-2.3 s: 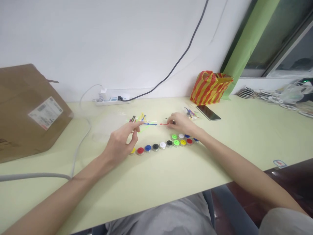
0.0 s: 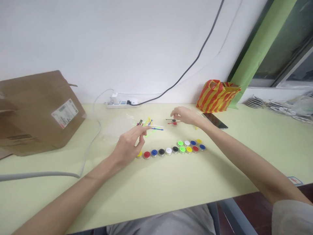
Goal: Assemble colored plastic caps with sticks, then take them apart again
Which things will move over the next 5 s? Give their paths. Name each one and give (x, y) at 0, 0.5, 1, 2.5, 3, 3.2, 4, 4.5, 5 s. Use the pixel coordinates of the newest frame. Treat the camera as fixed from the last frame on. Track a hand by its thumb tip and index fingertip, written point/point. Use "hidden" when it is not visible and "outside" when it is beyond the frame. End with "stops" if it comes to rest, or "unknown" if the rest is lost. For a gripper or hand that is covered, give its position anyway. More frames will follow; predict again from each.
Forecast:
green plastic cap: (180, 143) (180, 143) hidden hidden hidden (146, 122) (136, 126) stops
left hand: (141, 136)/(151, 129) (132, 132)/(142, 127) (118, 129)/(129, 122) (142, 129)/(140, 123) (137, 129)/(138, 123) (141, 129)/(140, 122) (143, 126)/(136, 127) (143, 127)/(138, 126) (142, 127)/(139, 126)
right hand: (175, 117)/(171, 118) (156, 128)/(153, 129) (141, 138)/(141, 143) (147, 126)/(142, 128) (154, 127)/(150, 126) (150, 124)/(144, 121) (158, 133)/(153, 133) (155, 132)/(153, 134) (154, 132)/(151, 134)

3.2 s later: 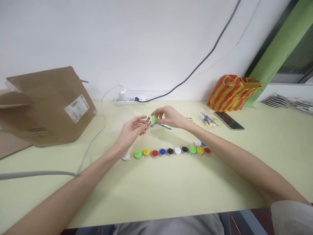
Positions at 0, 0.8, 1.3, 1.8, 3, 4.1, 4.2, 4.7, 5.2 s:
green plastic cap: (154, 119) (144, 122) (143, 123) (143, 123) (144, 122) (143, 123) (142, 123) (145, 123) (147, 121)
green plastic stick: (160, 133) (160, 133) (160, 133) hidden (144, 117) (143, 122) (142, 122) (150, 120) (144, 122)
left hand: (149, 126)/(149, 118) (152, 123)/(144, 123) (152, 124)/(146, 123) (150, 124)/(147, 123) (151, 123)/(149, 123) (151, 124)/(152, 125) (150, 124)/(152, 124) (145, 118)/(150, 121) (147, 120)/(149, 124)
right hand: (158, 121)/(152, 118) (166, 130)/(161, 130) (163, 129)/(161, 131) (162, 130)/(159, 132) (150, 114)/(147, 116) (150, 121)/(145, 125) (150, 121)/(145, 126) (149, 121)/(147, 125) (148, 122)/(149, 122)

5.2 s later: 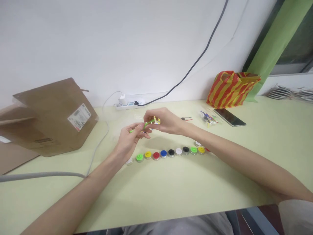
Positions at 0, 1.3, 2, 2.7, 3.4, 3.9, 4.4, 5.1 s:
green plastic cap: (146, 124) (186, 126) stops
green plastic stick: (143, 125) (183, 126) stops
white plastic cap: (198, 143) (198, 143) (197, 139) (141, 124) (144, 131) (145, 127) stops
white plastic stick: hidden (166, 124) (166, 124) hidden hidden (157, 116) (143, 126) (144, 126)
left hand: (146, 123)/(149, 127) (149, 128)/(149, 120) (154, 138)/(160, 140) (142, 122)/(147, 122) (150, 128)/(147, 120) (151, 128)/(152, 125) (152, 128)/(155, 127) (149, 126)/(154, 126)
right hand: (147, 126)/(149, 126) (188, 124)/(186, 126) (199, 142)/(199, 143) (145, 121)/(141, 121) (165, 124)/(164, 125) (163, 117)/(162, 117) (148, 124)/(148, 126) (150, 126)/(148, 126)

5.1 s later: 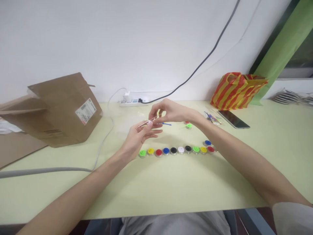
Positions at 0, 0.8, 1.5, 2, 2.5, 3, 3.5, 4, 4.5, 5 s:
white plastic cap: (150, 122) (146, 121) (148, 122) (158, 118) (193, 129) (192, 127) hidden hidden hidden hidden
white plastic stick: (148, 122) (146, 121) (145, 122) (173, 127) (191, 130) (191, 128) hidden hidden hidden hidden
blue plastic cap: (208, 142) (208, 142) (208, 142) (208, 142) (208, 142) (208, 142) (192, 137) (142, 119) (150, 123) (153, 124)
left hand: (154, 123)/(158, 123) (152, 121)/(153, 123) (155, 123)/(156, 122) (162, 128)/(161, 124) (162, 131)/(164, 128) (161, 131)/(162, 130) (162, 131)/(163, 131) (143, 116)/(146, 118) (152, 123)/(149, 120) (155, 126)/(150, 125)
right hand: (154, 123)/(153, 123) (150, 123)/(149, 121) (154, 125)/(148, 125) (160, 120)/(161, 122) (196, 131)/(196, 131) (197, 126)/(198, 127) (192, 137)/(192, 139) (145, 115)/(144, 117) (164, 123)/(162, 121) (168, 122)/(164, 122)

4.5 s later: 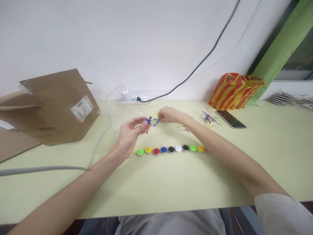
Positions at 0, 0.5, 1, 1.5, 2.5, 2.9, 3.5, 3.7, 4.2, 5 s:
blue plastic stick: (162, 120) (160, 118) (158, 117) (150, 118) (153, 120) (154, 122) (155, 122) (154, 122) (155, 122) (152, 120)
left hand: (150, 122)/(147, 119) (153, 125)/(148, 124) (154, 125)/(150, 122) (152, 123)/(148, 122) (153, 126)/(149, 123) (154, 126)/(150, 124) (157, 129)/(151, 125) (156, 128)/(152, 125) (155, 127)/(151, 124) (153, 124)/(148, 122)
right hand: (163, 122)/(160, 121) (166, 121)/(163, 121) (160, 119)/(160, 119) (152, 122)/(152, 120) (153, 125)/(154, 121) (154, 126)/(156, 123) (156, 124)/(158, 123) (157, 124)/(158, 123) (157, 123)/(159, 124) (154, 124)/(156, 123)

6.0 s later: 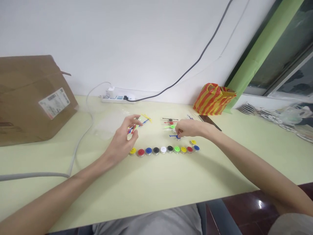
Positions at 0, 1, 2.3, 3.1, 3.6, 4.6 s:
yellow plastic cap: (193, 142) (191, 138) (129, 121) (131, 122) (123, 117) (119, 116)
yellow plastic stick: (147, 117) (147, 117) hidden (140, 106) (124, 115) (121, 117)
left hand: (139, 131)/(141, 117) (138, 132)/(142, 119) (135, 121)/(136, 123) (133, 120)/(131, 126) (125, 114)/(124, 122) (121, 114)/(120, 121)
right hand: (181, 137)/(182, 138) (194, 137)/(193, 140) (151, 120)/(145, 119) (149, 109)/(147, 111) (136, 118)/(132, 119) (131, 116)/(128, 122)

